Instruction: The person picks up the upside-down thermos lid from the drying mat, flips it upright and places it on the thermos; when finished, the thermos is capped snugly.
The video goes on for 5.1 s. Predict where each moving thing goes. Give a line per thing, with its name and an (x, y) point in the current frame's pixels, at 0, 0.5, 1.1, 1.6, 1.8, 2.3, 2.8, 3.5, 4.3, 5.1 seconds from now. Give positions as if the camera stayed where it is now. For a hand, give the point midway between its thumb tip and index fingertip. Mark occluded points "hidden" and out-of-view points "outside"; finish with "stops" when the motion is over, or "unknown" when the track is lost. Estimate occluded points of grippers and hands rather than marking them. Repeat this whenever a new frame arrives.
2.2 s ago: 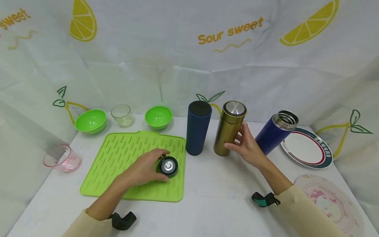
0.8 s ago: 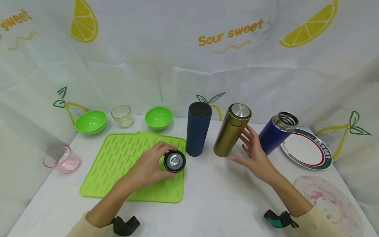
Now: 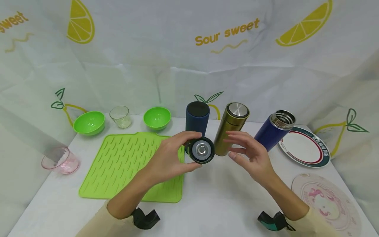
blue and black thermos lid: (201, 150) (210, 150) (211, 149) (211, 148) (212, 148) (211, 151) (211, 151) (209, 151) (202, 153) (201, 153)
left hand: (205, 152) (214, 152) (212, 145) (211, 148) (213, 150) (212, 152) (217, 158) (216, 159) (208, 160) (207, 159)
right hand: (235, 145) (222, 156) (223, 155) (224, 149) (224, 150) (222, 156) (224, 157) (225, 156) (289, 133) (270, 139)

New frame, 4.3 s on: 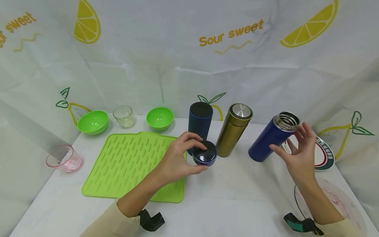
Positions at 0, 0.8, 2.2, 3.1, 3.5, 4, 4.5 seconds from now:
blue and black thermos lid: (205, 153) (204, 153) (231, 148) (230, 151) (229, 154) (229, 156) (229, 157)
glossy blue thermos: (273, 137) (269, 141) (250, 165) stops
left hand: (211, 160) (209, 160) (235, 157) (229, 159) (237, 157) (241, 162) (240, 160)
right hand: (293, 134) (273, 141) (251, 165) stops

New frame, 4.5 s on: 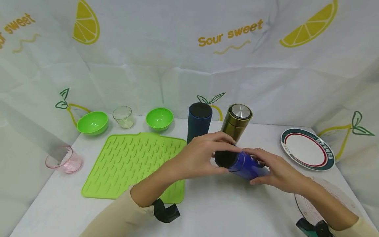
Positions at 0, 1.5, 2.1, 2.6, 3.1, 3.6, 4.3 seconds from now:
blue and black thermos lid: (229, 158) (230, 155) (226, 155) (225, 155) (226, 157) (226, 158) (264, 127)
glossy blue thermos: (248, 167) (248, 167) (247, 167) (246, 166) (247, 168) (247, 168) (261, 149)
left hand: (239, 160) (243, 158) (238, 156) (240, 156) (241, 166) (241, 166) (213, 168)
right hand: (250, 167) (250, 166) (248, 167) (248, 166) (249, 168) (249, 169) (267, 148)

